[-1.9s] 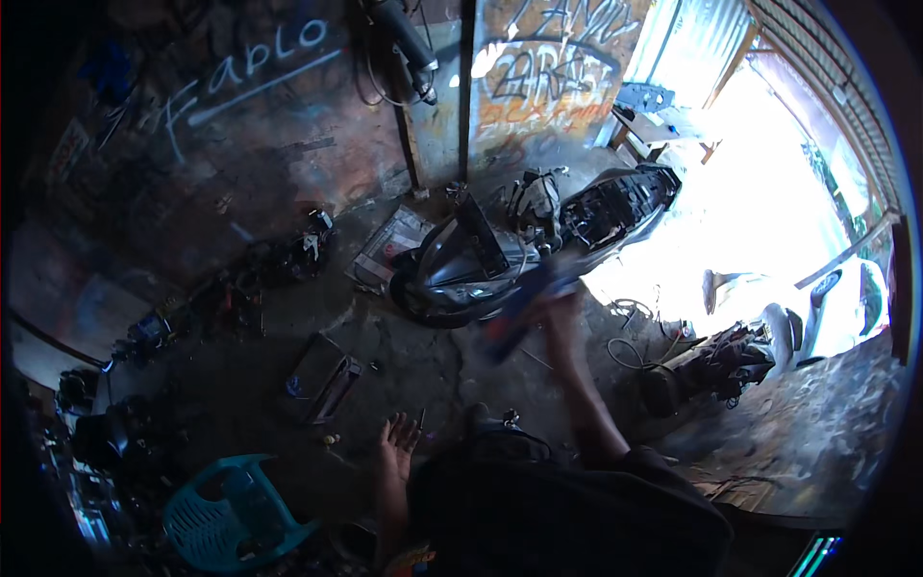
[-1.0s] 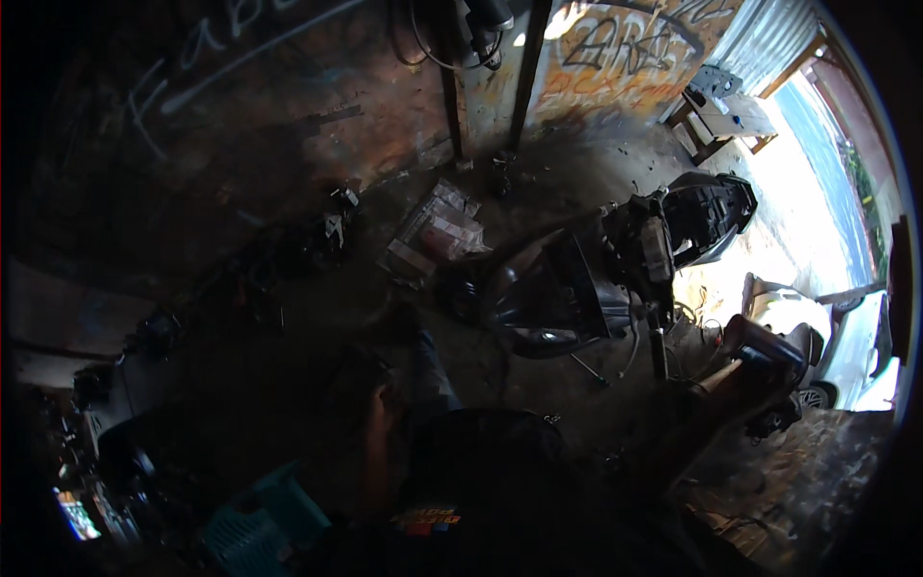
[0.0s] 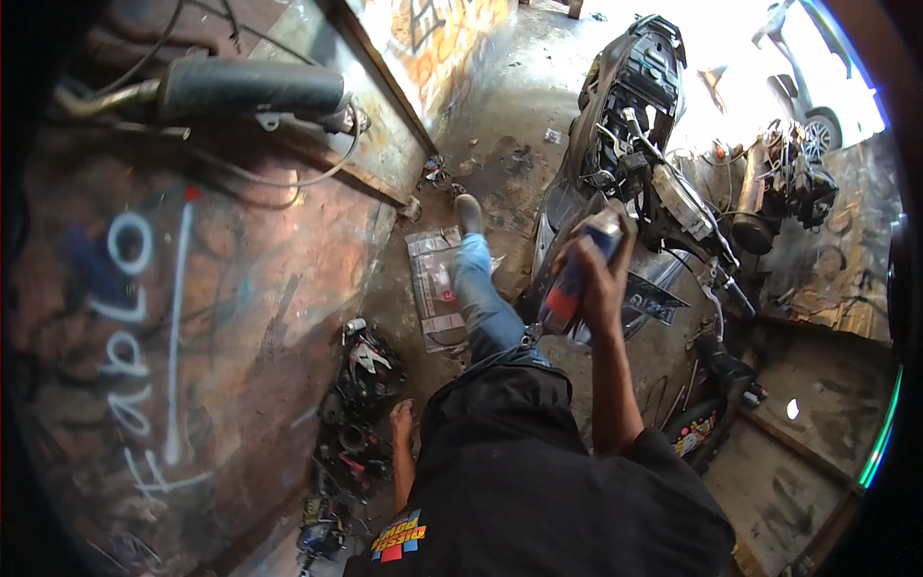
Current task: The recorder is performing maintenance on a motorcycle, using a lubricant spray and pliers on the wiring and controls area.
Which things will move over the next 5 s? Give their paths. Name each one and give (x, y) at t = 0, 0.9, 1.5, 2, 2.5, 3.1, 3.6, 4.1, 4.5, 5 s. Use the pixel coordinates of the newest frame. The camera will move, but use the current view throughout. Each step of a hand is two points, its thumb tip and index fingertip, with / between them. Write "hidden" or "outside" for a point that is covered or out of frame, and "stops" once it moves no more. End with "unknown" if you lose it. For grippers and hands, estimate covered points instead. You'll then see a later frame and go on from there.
blue and red lubricant spray can: (577, 277) (682, 205) (526, 159) (577, 186) (602, 193) (605, 209) (627, 206) (634, 205) (599, 192) (608, 195)
left hand: (406, 400)/(409, 399) (576, 196)/(586, 190) (593, 204)/(580, 211) (612, 199)/(603, 218) (620, 200)/(614, 213) (619, 200)/(608, 221) (614, 205)/(602, 203) (644, 195)/(637, 209) (657, 193)/(647, 212) (673, 199)/(658, 217)
right hand: (587, 241)/(611, 206) (726, 210)/(734, 234) (548, 166)/(554, 200) (583, 182)/(605, 200) (604, 184)/(626, 201) (612, 196)/(638, 227) (637, 197)/(654, 215) (645, 194)/(666, 220) (607, 182)/(633, 197) (614, 181)/(643, 201)

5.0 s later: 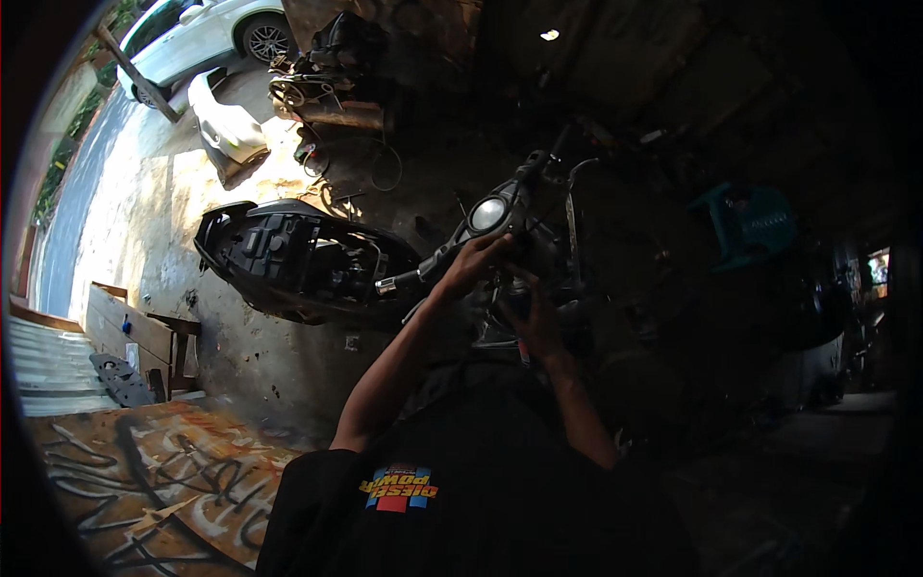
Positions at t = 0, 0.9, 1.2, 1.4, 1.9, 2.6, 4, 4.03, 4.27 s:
blue and red lubricant spray can: (519, 310) (521, 314) (521, 314) (520, 314) (520, 314) (525, 313) (552, 277) stops
left hand: (503, 235)/(514, 247) (526, 242)/(530, 257) (528, 243)/(531, 259) (526, 242)/(530, 257) (528, 243)/(531, 256) (532, 242)/(535, 255) (528, 262)/(527, 257) (528, 264)/(527, 258) (520, 288)/(520, 272)
right hand: (499, 304)/(515, 270) (505, 308)/(518, 277) (505, 306)/(518, 276) (503, 306)/(518, 277) (503, 306)/(518, 277) (509, 308)/(527, 282) (536, 257)/(550, 237) (536, 257)/(550, 239) (540, 256)/(554, 244)

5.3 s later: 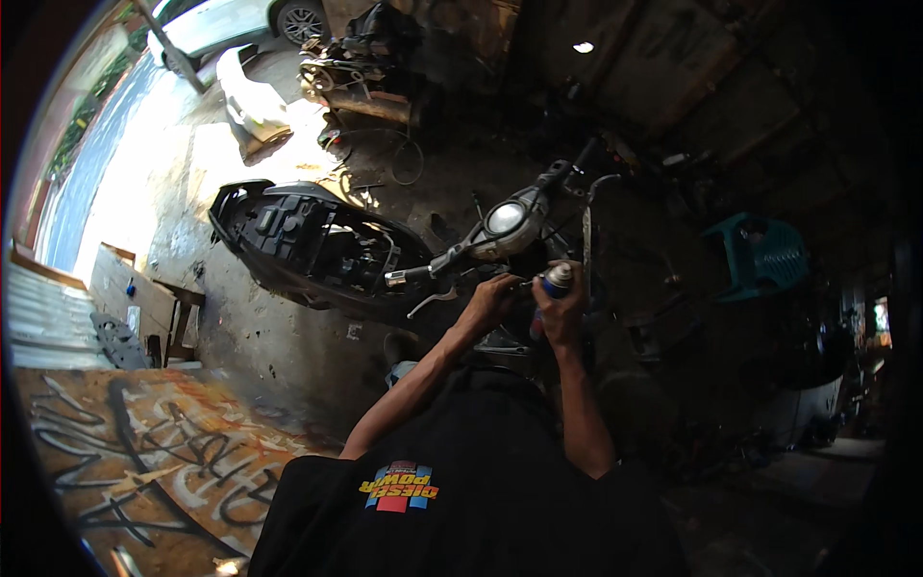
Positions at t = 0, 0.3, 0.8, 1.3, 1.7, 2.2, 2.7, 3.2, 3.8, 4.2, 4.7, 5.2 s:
blue and red lubricant spray can: (549, 294) (553, 300) (567, 293) (552, 298) (556, 293) (566, 307) (551, 323) (546, 324) (538, 323) stops
left hand: (522, 296)/(525, 284) (527, 296)/(528, 284) (532, 294)/(529, 286) (532, 293)/(534, 277) (536, 286)/(530, 291) (539, 288)/(522, 301) (524, 272)/(529, 294) (536, 278)/(530, 289) stops
right hand: (546, 280)/(562, 267) (548, 278)/(562, 268) (557, 272)/(572, 261) (543, 282)/(559, 270) (547, 281)/(561, 267) (563, 290)/(587, 268) (536, 318)/(554, 287) (530, 323)/(548, 292) (522, 319)/(541, 291) (519, 318)/(541, 291) stops

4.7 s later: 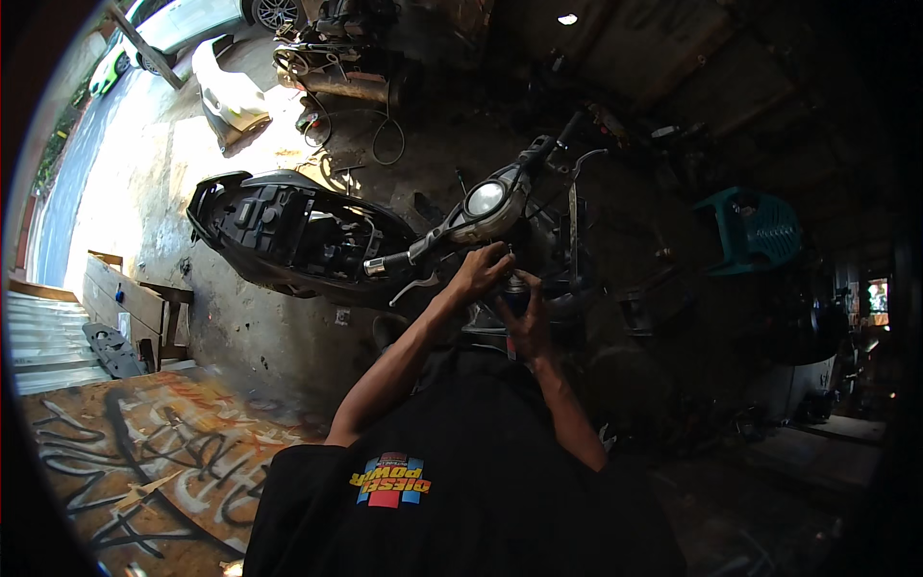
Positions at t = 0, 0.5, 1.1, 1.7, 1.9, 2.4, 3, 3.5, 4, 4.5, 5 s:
blue and red lubricant spray can: (515, 306) (512, 305) (508, 303) (507, 302) (508, 303) (517, 300) (532, 284) (538, 280) (542, 275) (536, 269) (533, 269)
left hand: (513, 254)/(502, 263) (511, 254)/(499, 260) (510, 256)/(497, 261) (508, 253)/(495, 259) (508, 254)/(497, 259) (508, 252)/(497, 259) (496, 249)/(498, 253) (495, 256)/(499, 257) (503, 267)/(501, 252) (514, 266)/(512, 251) (516, 260)/(513, 245)
right hand: (494, 300)/(517, 274) (493, 301)/(518, 280) (490, 300)/(513, 277) (488, 298)/(511, 275) (488, 299)/(511, 275) (506, 287)/(530, 264) (513, 271)/(519, 257) (528, 261)/(534, 254) stops

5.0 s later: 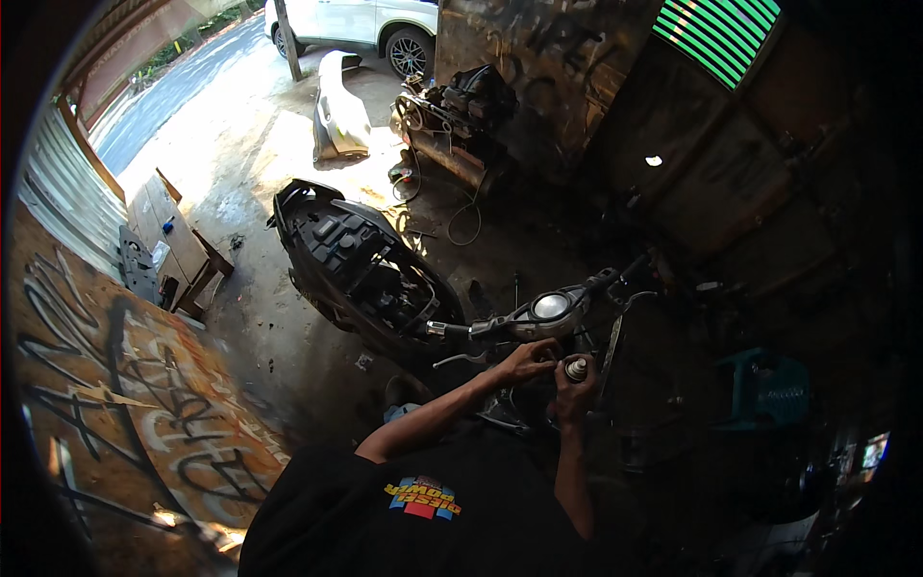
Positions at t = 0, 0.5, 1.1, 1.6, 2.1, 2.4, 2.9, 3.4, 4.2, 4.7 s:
blue and red lubricant spray can: (571, 376) (574, 376) (552, 377) (552, 390) (549, 393) (553, 396) (540, 388) (552, 397) (548, 398) (534, 395)
left hand: (558, 366)/(559, 353) (552, 362)/(553, 352) (536, 366)/(544, 352) (528, 373)/(535, 360) (523, 384)/(532, 375) stops
right hand: (570, 365)/(577, 364) (562, 360)/(569, 359) (550, 361)/(558, 361) (544, 371)/(552, 370) (545, 372)/(553, 374) (543, 376)/(550, 377) (536, 374)/(544, 375) (547, 377)/(553, 379) (541, 379)/(548, 380) (530, 378)/(539, 379)

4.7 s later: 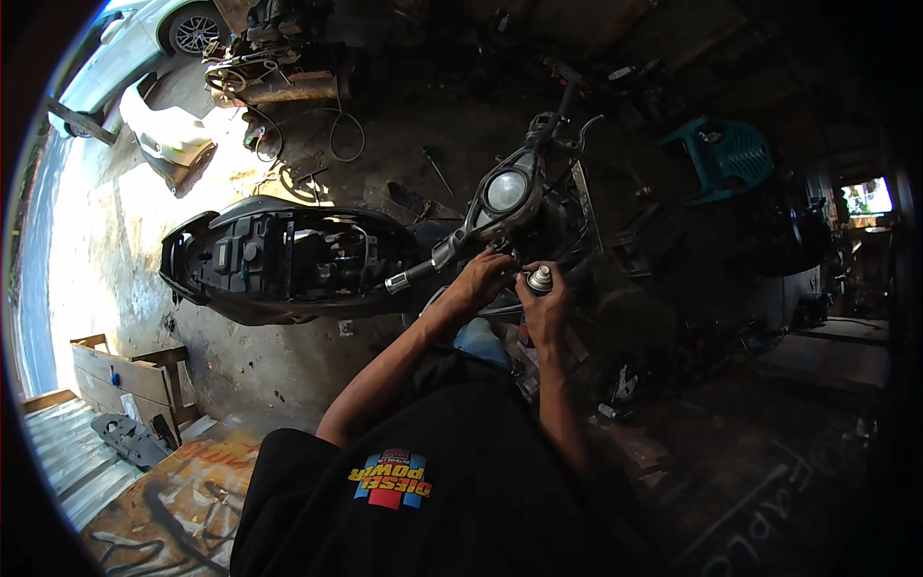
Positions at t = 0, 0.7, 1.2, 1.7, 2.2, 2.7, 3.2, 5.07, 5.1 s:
blue and red lubricant spray can: (537, 290) (547, 291) (540, 295) (517, 321) (516, 310) (517, 310) (517, 308) (526, 313) (529, 311)
right hand: (522, 275)/(531, 270) (541, 262)/(549, 260) (536, 269)/(560, 250) (507, 302)/(528, 276) (500, 301)/(522, 278) (501, 299)/(523, 280) (500, 298)/(523, 280) (518, 288)/(538, 275) (527, 284)/(542, 273)

